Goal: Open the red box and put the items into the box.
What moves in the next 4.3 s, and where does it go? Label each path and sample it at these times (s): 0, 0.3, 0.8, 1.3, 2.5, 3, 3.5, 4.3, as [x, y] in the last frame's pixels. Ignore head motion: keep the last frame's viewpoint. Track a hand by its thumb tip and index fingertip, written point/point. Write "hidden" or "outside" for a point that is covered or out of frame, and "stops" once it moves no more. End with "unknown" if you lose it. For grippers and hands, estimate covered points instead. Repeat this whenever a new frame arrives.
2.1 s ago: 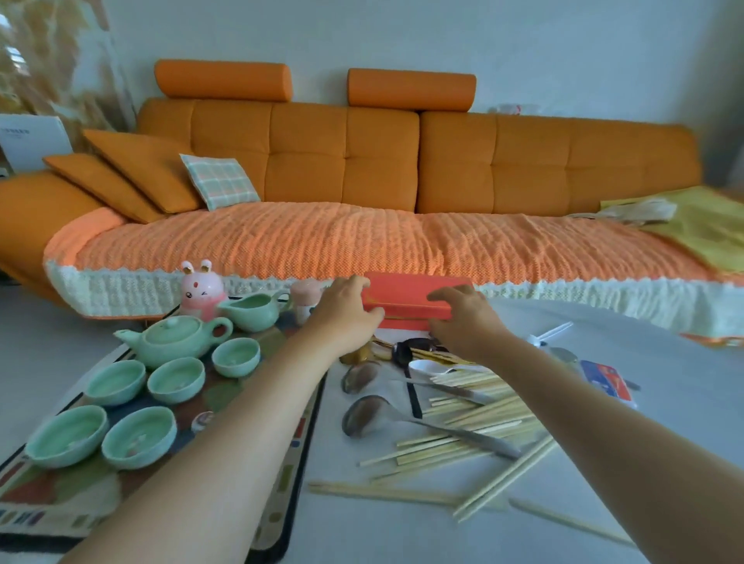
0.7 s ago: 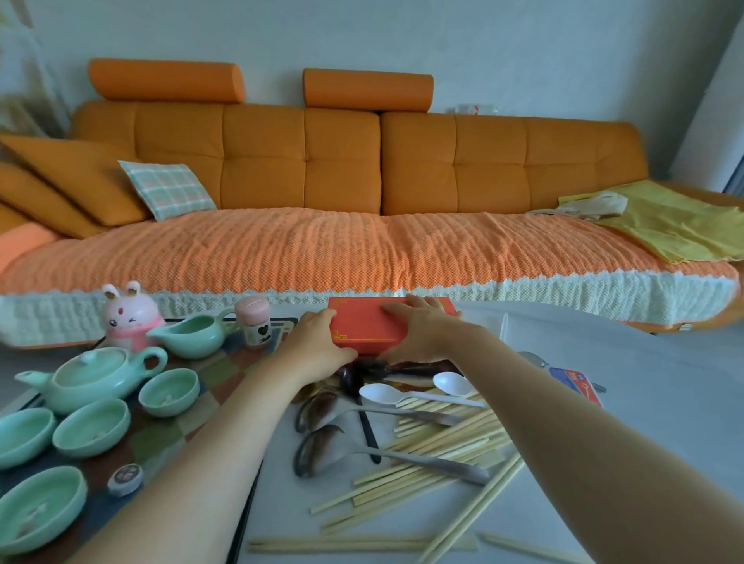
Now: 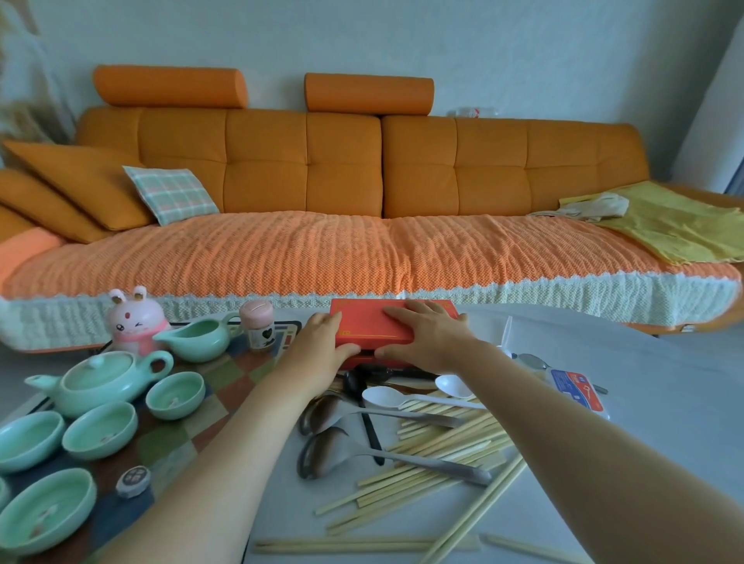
red box lid: [393, 322] [393, 317] [448, 297] [649, 347] [615, 355] stops
red and gold box base: [378, 357] [378, 357] [378, 357] [378, 357] [378, 357] [378, 357] [378, 357] [392, 337]
clear case with blue and red label: [578, 392] [578, 392] [578, 392] [578, 392] [450, 353] [246, 405] [230, 391] [230, 391]
left hand: [359, 338]/[337, 303] [357, 329]/[339, 292] [405, 284]/[400, 256] [594, 367]/[577, 328] [470, 380]/[456, 306] [277, 440]/[267, 361] [193, 401]/[209, 372] [356, 358]/[359, 324]
right hand: [375, 349]/[387, 304] [374, 341]/[387, 299] [440, 311]/[419, 283] [664, 338]/[626, 300] [455, 329]/[439, 326] [250, 444]/[250, 372] [223, 407]/[236, 356] [437, 355]/[420, 327]

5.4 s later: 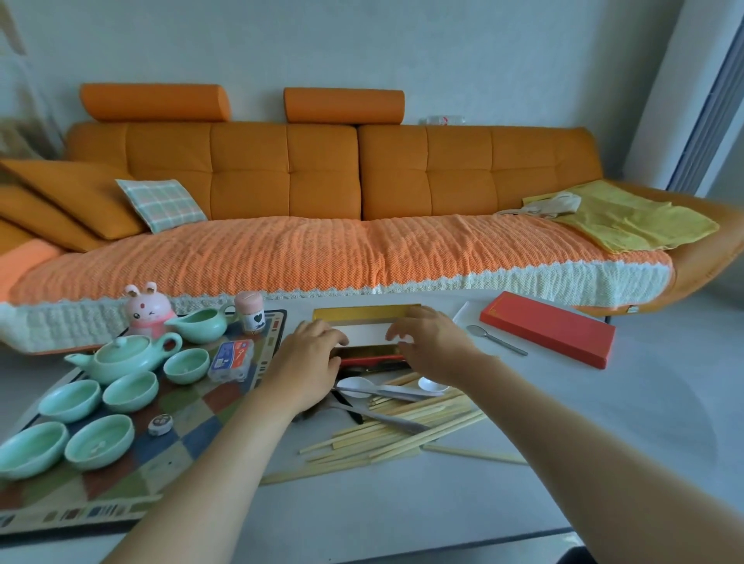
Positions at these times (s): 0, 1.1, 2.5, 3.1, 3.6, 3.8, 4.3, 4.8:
dark brown spoon: hidden [359, 333] [334, 348] hidden hidden hidden hidden hidden
tan wooden chopsticks: hidden hidden [391, 396] [368, 324] [364, 338] [361, 340] [369, 341] [369, 341]
left hand: [340, 350]/[348, 335] [326, 334]/[332, 319] [395, 391]/[398, 388] [325, 323]/[331, 301] [350, 341]/[347, 338] [350, 341]/[348, 333] [383, 358]/[389, 361] [386, 364]/[390, 365]
right hand: [405, 342]/[389, 339] [394, 324]/[372, 328] [410, 383]/[408, 389] [419, 315]/[397, 316] [401, 318]/[381, 322] [390, 330]/[372, 338] [421, 347]/[405, 357] [410, 356]/[402, 363]

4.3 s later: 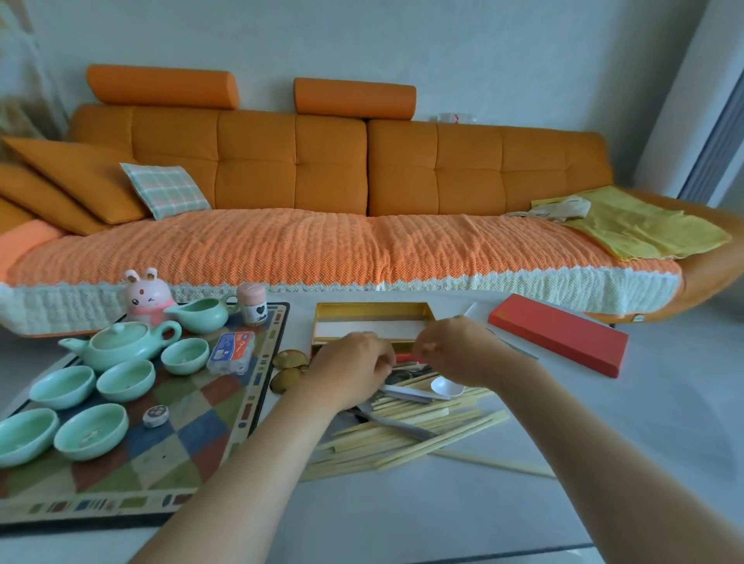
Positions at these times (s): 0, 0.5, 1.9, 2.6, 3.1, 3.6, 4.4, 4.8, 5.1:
tan wooden chopsticks: hidden [402, 369] [361, 326] [375, 333] [375, 333] [375, 333] [375, 333] [375, 333] hidden
pale bamboo chopsticks: hidden hidden hidden hidden [406, 374] [388, 365] [371, 317] [365, 319] [369, 334]
left hand: [390, 357]/[396, 360] [393, 363]/[397, 365] [353, 332]/[352, 335] [394, 362]/[395, 367] [401, 371]/[399, 367] [373, 366]/[382, 349] [337, 315]/[342, 302] [349, 330]/[347, 326] [356, 332]/[351, 326]
right hand: [429, 347]/[412, 357] [417, 356]/[409, 362] [386, 329]/[378, 338] [429, 369]/[415, 376] [416, 366]/[412, 369] [401, 360]/[397, 361] [420, 313]/[395, 308] [404, 309]/[381, 307] [389, 322]/[382, 333]

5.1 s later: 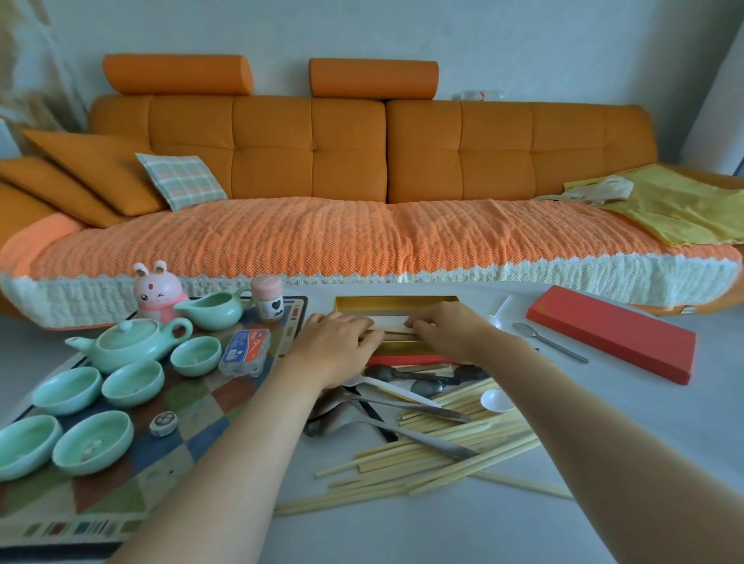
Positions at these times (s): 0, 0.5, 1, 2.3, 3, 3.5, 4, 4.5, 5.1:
pale bamboo chopsticks: hidden hidden [441, 378] [396, 300] [396, 329] [394, 330] [394, 330] hidden hidden
pale bamboo chopsticks: hidden hidden hidden hidden hidden hidden [460, 393] [425, 328] [399, 329]
left hand: [380, 331]/[374, 323] [420, 363]/[426, 366] [429, 379]/[435, 370] [349, 310]/[354, 296] [382, 333]/[378, 318] [450, 381]/[456, 387] [452, 381]/[454, 380] [389, 310]/[394, 313] [375, 337]/[382, 320]
right hand: [417, 320]/[409, 331] [463, 372]/[448, 384] [456, 380]/[456, 382] [461, 309]/[436, 297] [426, 322]/[406, 325] [483, 372]/[469, 383] [482, 383]/[468, 384] [466, 327]/[448, 328] [438, 314]/[409, 314]

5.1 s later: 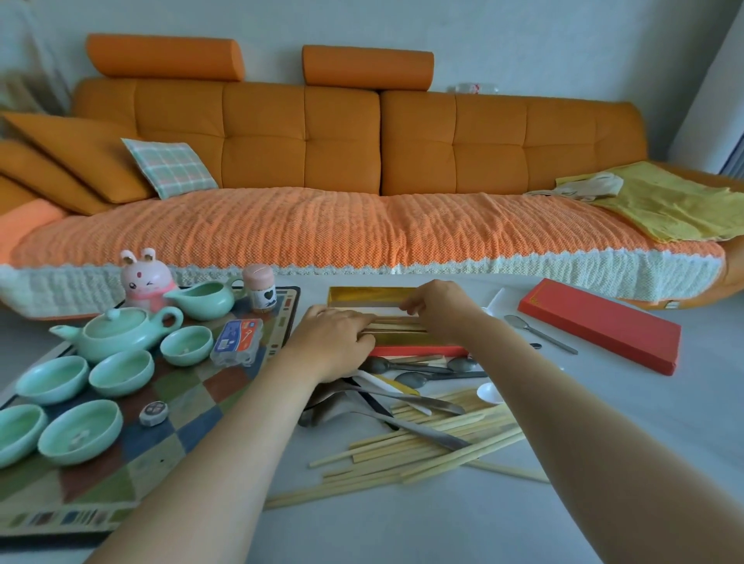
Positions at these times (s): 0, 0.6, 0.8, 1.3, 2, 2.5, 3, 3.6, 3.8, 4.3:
pale bamboo chopsticks: [393, 320] [409, 323] [388, 322] [388, 322] hidden hidden hidden hidden hidden hidden
pale bamboo chopsticks: hidden hidden hidden [457, 399] [435, 325] [396, 311] [386, 323] [396, 321] [396, 321] hidden
pale bamboo chopsticks: hidden hidden hidden hidden hidden hidden hidden [450, 403] [449, 399] [437, 330]
left hand: [369, 327]/[376, 311] [398, 331]/[397, 314] [416, 352]/[420, 357] [440, 381]/[441, 389] [409, 325]/[419, 319] [363, 317]/[370, 308] [381, 326]/[367, 319] [435, 377]/[434, 381] [433, 386]/[433, 384] [408, 331]/[416, 332]
right hand: [432, 305]/[403, 305] [437, 312]/[413, 314] [450, 341]/[433, 354] [476, 390]/[467, 385] [491, 313]/[467, 316] [447, 310]/[414, 302] [413, 317]/[396, 319] [470, 390]/[457, 385] [466, 396]/[461, 389] [489, 327]/[470, 328]

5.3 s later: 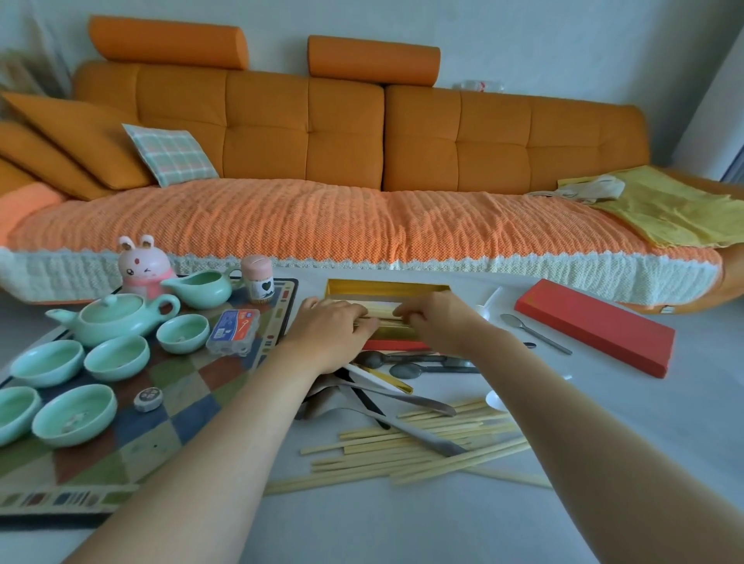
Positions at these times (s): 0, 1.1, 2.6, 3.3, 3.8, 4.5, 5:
pale bamboo chopsticks: [442, 410] [440, 402] [380, 308] [393, 308] [393, 308] hidden hidden
pale bamboo chopsticks: hidden hidden [432, 420] [432, 420] [427, 404] [424, 327] [388, 301]
left hand: [377, 316]/[368, 314] [436, 375]/[435, 371] [378, 317]/[369, 305] [439, 391]/[424, 389] [423, 404]/[422, 398] [404, 322]/[410, 329] [356, 296]/[358, 279]
right hand: [415, 312]/[395, 313] [470, 397]/[463, 392] [412, 305]/[403, 313] [447, 413]/[434, 412] [452, 400]/[448, 397] [487, 316]/[454, 316] [439, 295]/[411, 290]

